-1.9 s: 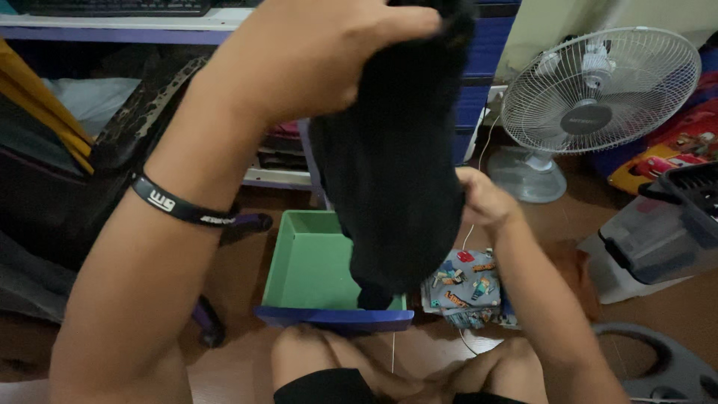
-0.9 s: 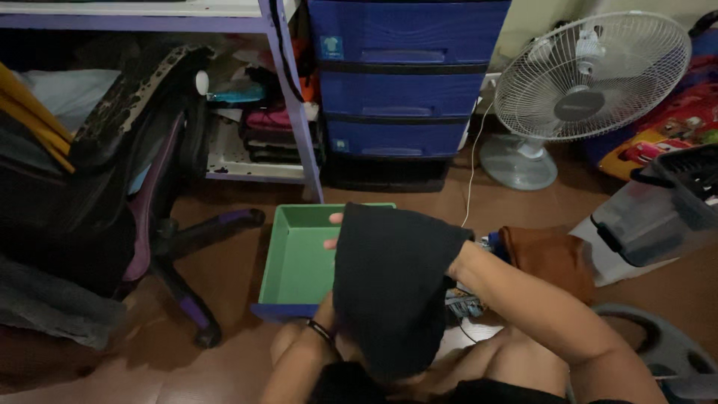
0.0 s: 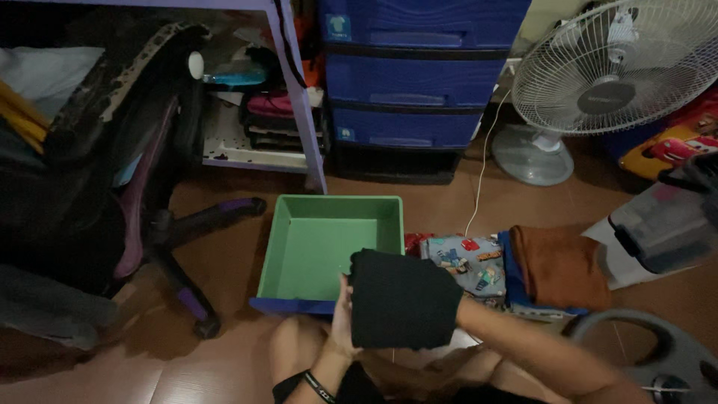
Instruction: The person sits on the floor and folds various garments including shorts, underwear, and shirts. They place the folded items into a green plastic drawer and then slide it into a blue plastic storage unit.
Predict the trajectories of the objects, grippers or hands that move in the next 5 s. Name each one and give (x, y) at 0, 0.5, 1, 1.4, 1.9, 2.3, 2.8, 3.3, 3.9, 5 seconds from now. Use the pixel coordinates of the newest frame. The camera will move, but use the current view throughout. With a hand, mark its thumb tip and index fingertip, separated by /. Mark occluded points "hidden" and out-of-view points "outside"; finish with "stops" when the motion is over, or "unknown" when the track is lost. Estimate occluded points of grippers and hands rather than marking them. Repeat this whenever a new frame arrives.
black garment: (404, 301) (363, 246) (311, 264) stops
grey cartoon-print garment: (469, 267) (469, 267) (469, 267) (469, 267) (469, 267) (460, 262) (473, 256) (465, 261) (460, 239) (360, 265)
left hand: (342, 275)/(381, 276) (339, 250)/(339, 245) (296, 270)/(283, 259) (326, 298)/(323, 262) (424, 262)/(416, 250) (441, 252)/(434, 256) (481, 261)/(468, 252) (463, 263)/(465, 263) (428, 237)/(435, 239) (344, 266)/(335, 254)
right hand: (390, 310)/(384, 293) (324, 265)/(340, 244) (384, 296)/(369, 289) (386, 319)/(381, 302) (445, 282)/(458, 250) (450, 263)/(461, 242) (479, 242)/(478, 235) (463, 250)/(471, 235) (505, 240)/(484, 235) (375, 289)/(381, 253)

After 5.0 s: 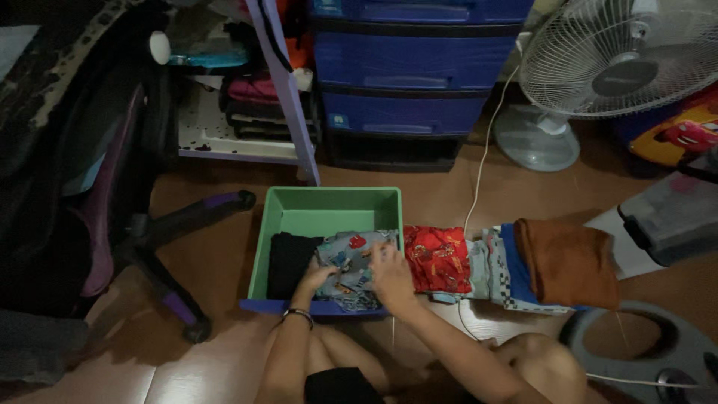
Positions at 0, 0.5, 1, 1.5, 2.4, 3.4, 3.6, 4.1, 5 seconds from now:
red printed garment bundle: (439, 260) (439, 260) (443, 257) (462, 246) (286, 246) (289, 258) stops
brown garment: (567, 264) (567, 264) (567, 264) (567, 264) (567, 264) (567, 264) (567, 264) (572, 236) (564, 250)
left hand: (339, 263)/(329, 249) (368, 301)/(366, 245) (386, 292)/(379, 244) (408, 255)/(408, 246) (279, 256)/(287, 240) (330, 272)/(303, 238) (338, 271)/(308, 240) (411, 247)/(406, 223) (521, 233)/(499, 218)
right hand: (372, 287)/(378, 248) (401, 256)/(395, 245) (436, 278)/(427, 249) (454, 254)/(462, 232) (327, 280)/(320, 245) (417, 271)/(417, 241) (507, 268)/(529, 224) (561, 271)/(567, 239) (558, 250)/(577, 240)

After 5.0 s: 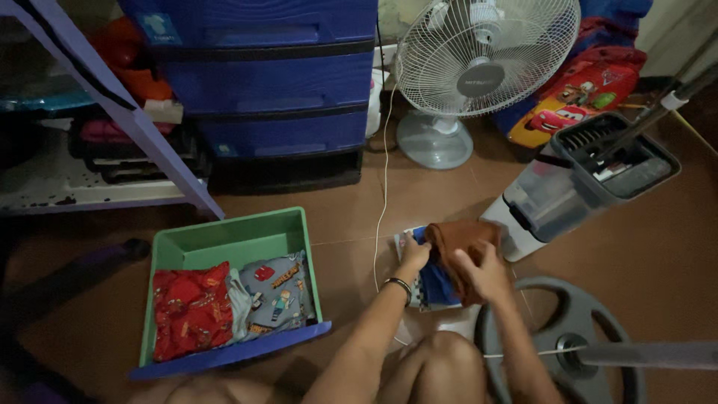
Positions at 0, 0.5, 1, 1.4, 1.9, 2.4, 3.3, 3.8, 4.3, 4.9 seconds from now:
brown garment: (464, 254) (498, 258) (519, 259) (339, 235) (303, 260) (267, 285) (270, 260) (210, 279) (201, 290) (190, 303)
royal blue garment: (433, 278) (457, 277) (464, 248) (302, 249) (192, 305) (171, 297) (181, 305) outside (144, 298) (219, 256)
left hand: (432, 240)/(412, 227) (463, 246)/(468, 240) (471, 260)/(479, 246) (313, 243)/(329, 237) (182, 280)/(194, 272) (176, 295)/(185, 277) (182, 310)/(171, 276) outside (153, 298)/(152, 261) (216, 250)/(224, 247)
right hand: (459, 255)/(477, 241) (467, 248)/(502, 246) (483, 266)/(511, 242) (340, 273)/(357, 231) (343, 242)/(332, 237) (305, 266)/(293, 258) (301, 244)/(293, 242) (245, 260)/(244, 256) (250, 255)/(237, 249) (281, 237)/(278, 230)

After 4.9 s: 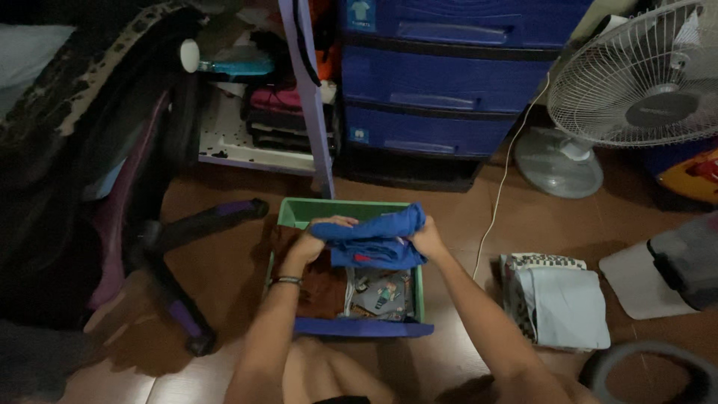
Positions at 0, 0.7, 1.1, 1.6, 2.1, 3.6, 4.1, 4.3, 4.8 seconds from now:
royal blue garment: (374, 238) (374, 233) (382, 232) (391, 247) stops
pale blue garment: (568, 307) (568, 307) (568, 307) (568, 307) (579, 289) (562, 281) (460, 254) (394, 219) (396, 258)
green plastic drawer with blue front: (348, 266) (348, 266) (348, 266) (348, 266) (361, 276) (361, 271) (352, 278) stops
left hand: (342, 231)/(348, 229) (340, 230)/(355, 220) (379, 244)/(368, 246) (405, 259)/(393, 241) (419, 275)/(408, 255) (392, 271)/(380, 244) (356, 281)/(338, 258) (344, 292)/(329, 261) (366, 283)/(352, 254)
right hand: (397, 231)/(395, 224) (409, 250)/(396, 240) (400, 257)/(398, 253) (515, 304)/(550, 274) (548, 298)/(559, 272) (578, 308)/(575, 281) (469, 245)/(472, 218) (412, 236)/(410, 216) (368, 292)/(376, 257)

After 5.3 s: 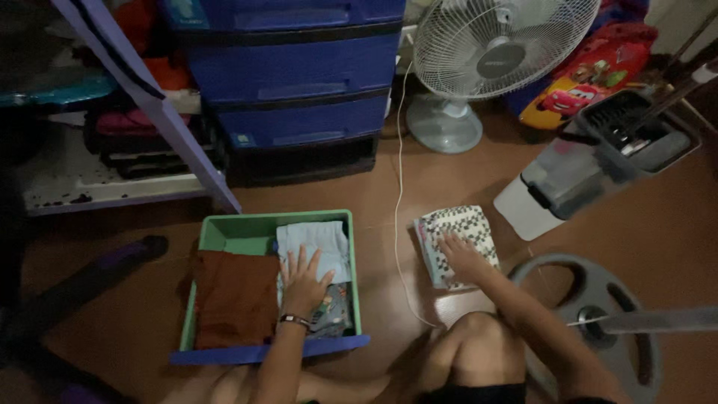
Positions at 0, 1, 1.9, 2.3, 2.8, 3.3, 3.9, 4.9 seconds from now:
black-and-white checkered garment: (462, 241) (460, 221) (363, 273) (306, 279) (277, 241) (247, 246) stops
mint and green garment bundle: hidden (456, 253) (456, 253) (456, 253) (456, 253) (456, 253) (456, 253) (453, 234)
left hand: (332, 273)/(317, 249) (396, 260)/(408, 264) (345, 278)/(349, 263) (275, 276)/(285, 272) (254, 291)/(242, 265) (262, 302)/(232, 270) (284, 291)/(252, 265) (431, 243)/(434, 249)
right hand: (440, 278)/(436, 240) (471, 221)/(473, 224) (392, 265)/(388, 253) (369, 248)/(343, 244) (282, 245)/(286, 224) (250, 260)/(235, 244) (407, 248)/(400, 229) (458, 258)/(456, 239)

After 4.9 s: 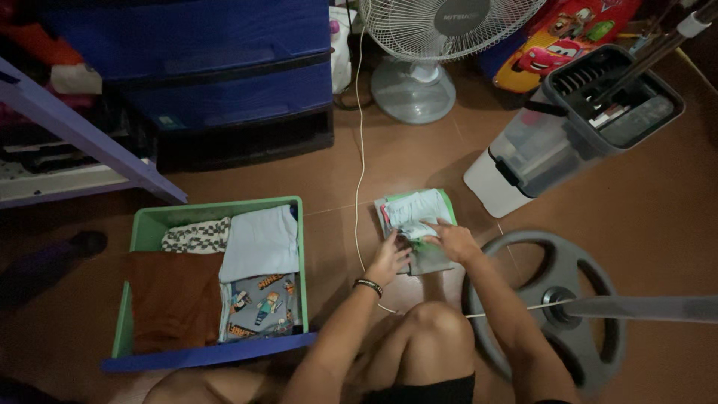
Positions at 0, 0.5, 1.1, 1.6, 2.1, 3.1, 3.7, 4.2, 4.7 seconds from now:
mint and green garment bundle: (418, 217) (421, 216) (412, 210) (241, 245) (200, 246) (184, 250) stops
plain grey garment: (426, 256) (426, 256) (426, 256) (426, 256) (426, 256) (412, 233) (373, 223) (234, 256) (234, 268)
left hand: (396, 226)/(401, 231) (398, 222)/(410, 230) (388, 213)/(411, 216) (224, 260)/(233, 255) (174, 248)/(160, 233) (232, 265)/(209, 237) (309, 255)/(331, 247) (196, 250)/(234, 245) (229, 278)/(228, 263)
right hand: (425, 241)/(423, 221) (437, 239)/(426, 220) (428, 236)/(425, 210) (254, 316)/(225, 274) (204, 305)/(186, 270) (421, 266)/(414, 234) (398, 234)/(395, 226) (268, 307)/(241, 265) (293, 268)/(306, 250)

